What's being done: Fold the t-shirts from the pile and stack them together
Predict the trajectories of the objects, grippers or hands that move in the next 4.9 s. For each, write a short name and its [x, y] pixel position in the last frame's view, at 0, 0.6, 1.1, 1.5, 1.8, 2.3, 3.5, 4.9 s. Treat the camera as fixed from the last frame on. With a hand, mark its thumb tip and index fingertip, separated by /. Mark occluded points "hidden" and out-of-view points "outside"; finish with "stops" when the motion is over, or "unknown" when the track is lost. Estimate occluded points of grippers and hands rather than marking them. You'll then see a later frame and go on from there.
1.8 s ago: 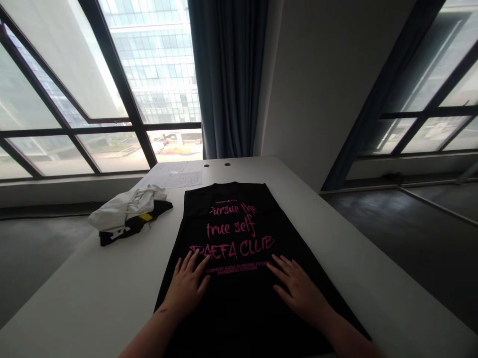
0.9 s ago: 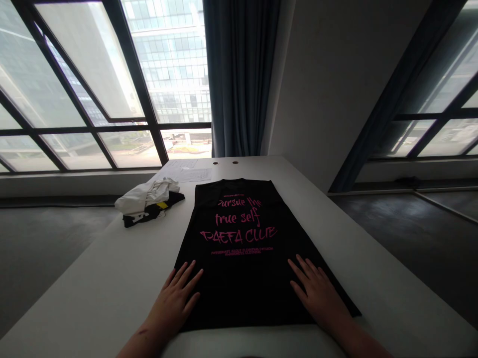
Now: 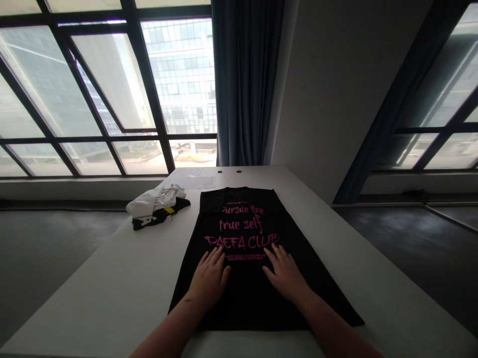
left hand: [227, 268]/[227, 255] [234, 269]/[235, 250] [234, 270]/[235, 252] [234, 270]/[234, 253] [232, 267]/[233, 257] [233, 270]/[237, 263] [236, 271]/[235, 276] [236, 268]/[233, 279]
right hand: [265, 267]/[265, 250] [259, 267]/[257, 251] [252, 277]/[244, 262] [254, 277]/[246, 264] [258, 271]/[251, 259] [258, 270]/[251, 259] [258, 268]/[256, 272] [260, 268]/[257, 266]

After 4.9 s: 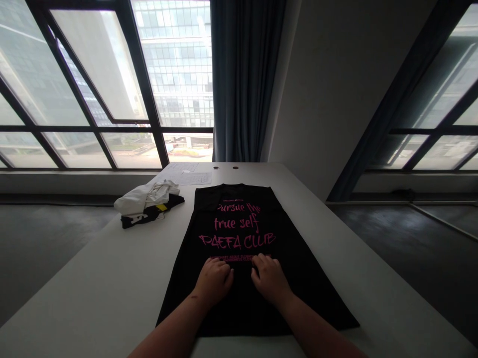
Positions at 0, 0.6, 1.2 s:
left hand: [231, 269]/[228, 280] [227, 268]/[228, 269] [229, 268]/[227, 275]
right hand: [255, 268]/[252, 266] [252, 270]/[255, 281] [252, 276]/[254, 283]

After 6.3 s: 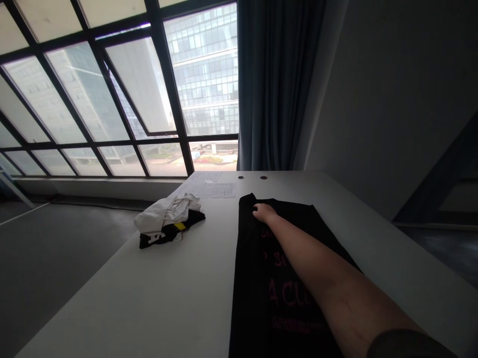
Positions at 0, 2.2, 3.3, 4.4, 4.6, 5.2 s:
black t-shirt with pink lettering: [288, 273] [296, 291] [299, 292] [289, 294] [286, 292] [277, 287]
right hand: [255, 212]/[254, 207] [399, 299]/[382, 288] [396, 298]/[368, 278] unknown

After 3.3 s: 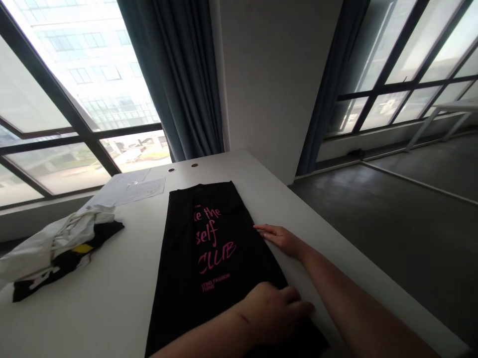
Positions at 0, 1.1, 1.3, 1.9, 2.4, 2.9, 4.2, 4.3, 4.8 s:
black t-shirt with pink lettering: [214, 259] [208, 264] [204, 264] [200, 263] [208, 248] [205, 251] stops
left hand: [302, 325]/[311, 309] outside outside outside [219, 327]/[225, 306] [230, 314]/[227, 293] outside outside outside

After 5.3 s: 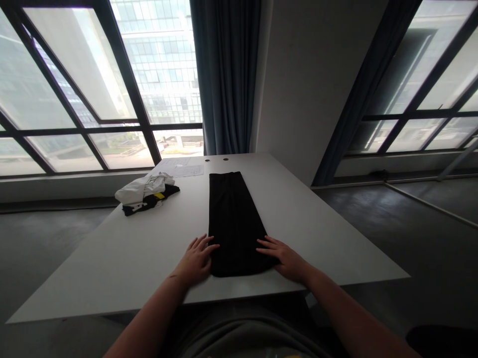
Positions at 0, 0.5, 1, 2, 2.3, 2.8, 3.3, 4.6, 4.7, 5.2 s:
black t-shirt with pink lettering: [235, 217] [235, 217] [235, 217] [235, 217] [235, 217] [234, 217] [235, 228] stops
left hand: [209, 262]/[220, 246] [208, 266]/[219, 254] [205, 264]/[218, 253] [202, 272]/[222, 256] [204, 272]/[221, 258] [201, 275]/[218, 263] [201, 288]/[220, 277] [205, 247]/[205, 245] [206, 247]/[206, 246] [209, 260]/[209, 254]
right hand: [278, 265]/[256, 250] [278, 265]/[257, 249] [280, 264]/[258, 247] [277, 263]/[258, 249] [278, 263]/[259, 249] [277, 270]/[261, 258] [277, 280]/[271, 279] [266, 239]/[267, 240] [266, 239]/[266, 240] [271, 243]/[270, 242]

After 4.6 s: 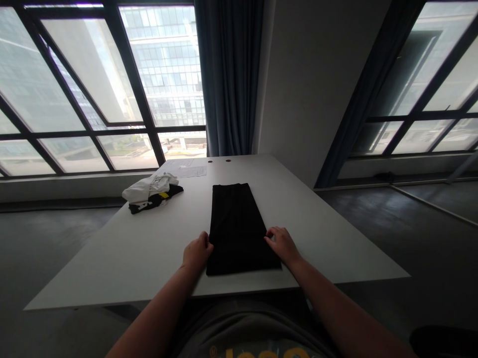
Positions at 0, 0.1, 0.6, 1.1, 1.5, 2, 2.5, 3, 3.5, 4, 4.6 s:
left hand: [208, 244]/[208, 242] [209, 244]/[208, 243] [211, 256]/[211, 251] [210, 267]/[213, 256] [209, 270]/[211, 264] [211, 264]/[211, 266] [210, 249]/[213, 241] [217, 226]/[218, 217] [218, 215]/[218, 207] [219, 203]/[219, 196] [221, 192]/[220, 186]
right hand: [267, 237]/[268, 239] [267, 237]/[267, 239] [271, 241]/[270, 240] [272, 262]/[269, 254] [274, 265]/[273, 261] [275, 257]/[271, 248] [271, 252]/[266, 237] [262, 226]/[259, 216] [256, 218]/[255, 208] [251, 205]/[250, 197] [245, 192]/[245, 187]

